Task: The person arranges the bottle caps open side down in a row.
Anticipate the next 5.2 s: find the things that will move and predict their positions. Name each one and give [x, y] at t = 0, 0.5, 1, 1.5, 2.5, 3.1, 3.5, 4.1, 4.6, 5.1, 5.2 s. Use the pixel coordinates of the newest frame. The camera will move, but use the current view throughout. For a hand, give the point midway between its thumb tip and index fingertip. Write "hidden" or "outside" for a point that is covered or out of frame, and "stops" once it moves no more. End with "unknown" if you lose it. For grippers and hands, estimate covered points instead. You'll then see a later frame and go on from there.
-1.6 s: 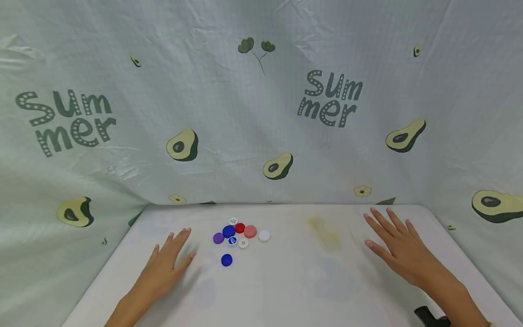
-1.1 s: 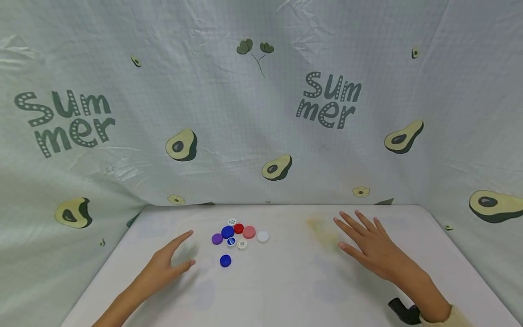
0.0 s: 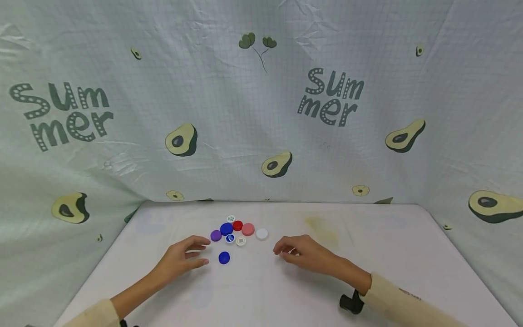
small blue bottle cap: [224, 258] [224, 258] [224, 258] [224, 258] [226, 256] [232, 250] [238, 242] [252, 236] [269, 225] [279, 224] [281, 223]
left hand: [207, 251] [211, 258] [215, 260] [220, 258] [222, 258] [227, 251] [234, 243] [247, 236] [262, 229] [273, 225] [274, 223]
right hand: [274, 255] [247, 254] [235, 257] [228, 257] [226, 259] [231, 251] [236, 243] [251, 237] [269, 225] [277, 226] [279, 225]

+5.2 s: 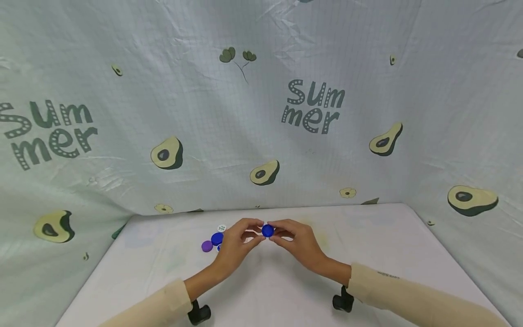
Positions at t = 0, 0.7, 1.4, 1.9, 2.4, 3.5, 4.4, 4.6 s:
small blue bottle cap: [268, 231] [275, 229] [283, 219] stops
left hand: [261, 231] [271, 229] [278, 219] [278, 221] [282, 224] [277, 226] [245, 238] [246, 241]
right hand: [266, 232] [275, 230] [281, 222] [281, 222] [285, 224] [284, 226] [259, 236] [254, 240]

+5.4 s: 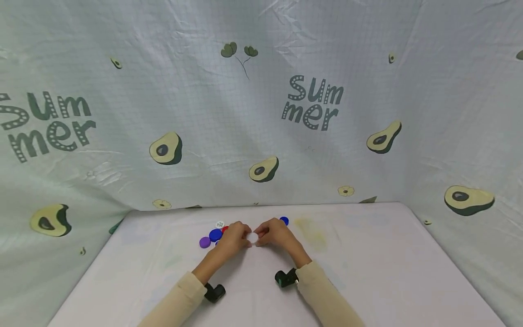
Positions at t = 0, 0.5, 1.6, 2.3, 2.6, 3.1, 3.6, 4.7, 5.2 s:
plain white bottle cap: [253, 238] [253, 233] [261, 230] [267, 231] [269, 232] [275, 230] [284, 230] [304, 220] [309, 211]
left hand: [248, 240] [248, 235] [257, 230] [262, 233] [265, 233] [271, 231] [280, 231] [296, 220] [300, 215]
right hand: [252, 240] [253, 235] [261, 231] [267, 233] [270, 233] [276, 232] [286, 231] [306, 223] [310, 213]

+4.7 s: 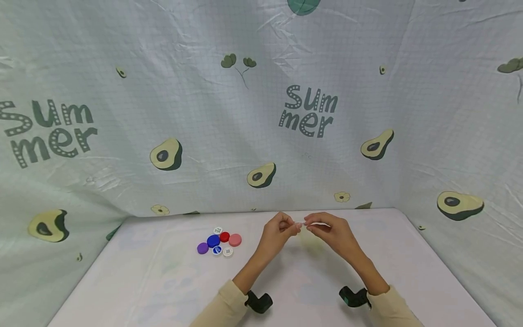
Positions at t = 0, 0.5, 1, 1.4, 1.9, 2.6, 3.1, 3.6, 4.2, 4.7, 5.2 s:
left hand: [293, 225] [298, 220] [296, 217] [292, 216] [288, 217] [290, 217] [288, 221] [288, 223] [288, 228] [287, 227] [271, 218]
right hand: [303, 227] [307, 218] [302, 218] [298, 216] [294, 217] [295, 216] [295, 220] [294, 223] [294, 227] [293, 227] [287, 223]

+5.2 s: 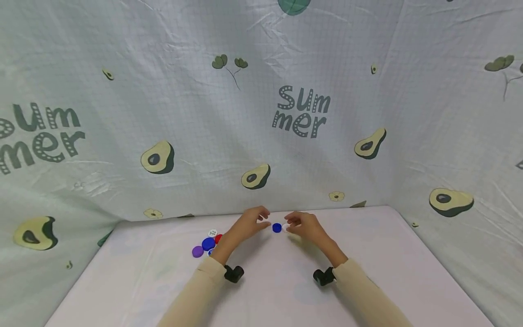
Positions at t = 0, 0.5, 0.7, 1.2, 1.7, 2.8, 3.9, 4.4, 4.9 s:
pink bottle cap: [230, 242] [230, 242] [230, 242] [230, 242] [230, 243] [232, 234] [245, 229] [255, 226] [268, 225]
left hand: [266, 220] [228, 235] [222, 239] [224, 244] [225, 244] [227, 233] [240, 229] [249, 226] [262, 226]
right hand: [282, 224] [253, 236] [242, 240] [232, 242] [230, 244] [233, 235] [245, 230] [254, 228] [268, 227]

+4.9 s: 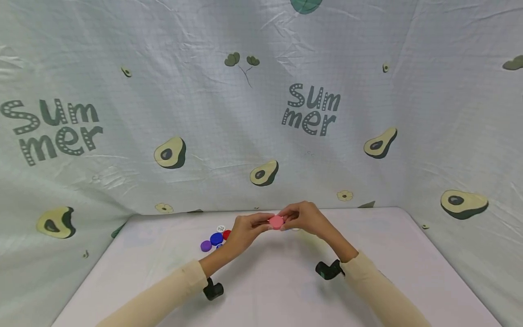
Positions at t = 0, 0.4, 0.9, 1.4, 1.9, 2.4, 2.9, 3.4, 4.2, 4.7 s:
pink bottle cap: [276, 222] [284, 223] [294, 219] [300, 214] [301, 213] [303, 214] [305, 214] [306, 217] stops
left hand: [271, 222] [279, 223] [288, 220] [291, 214] [295, 216] [299, 214] [301, 215] [301, 218] stops
right hand: [276, 223] [284, 224] [296, 221] [300, 216] [301, 214] [303, 215] [304, 216] [305, 219] stops

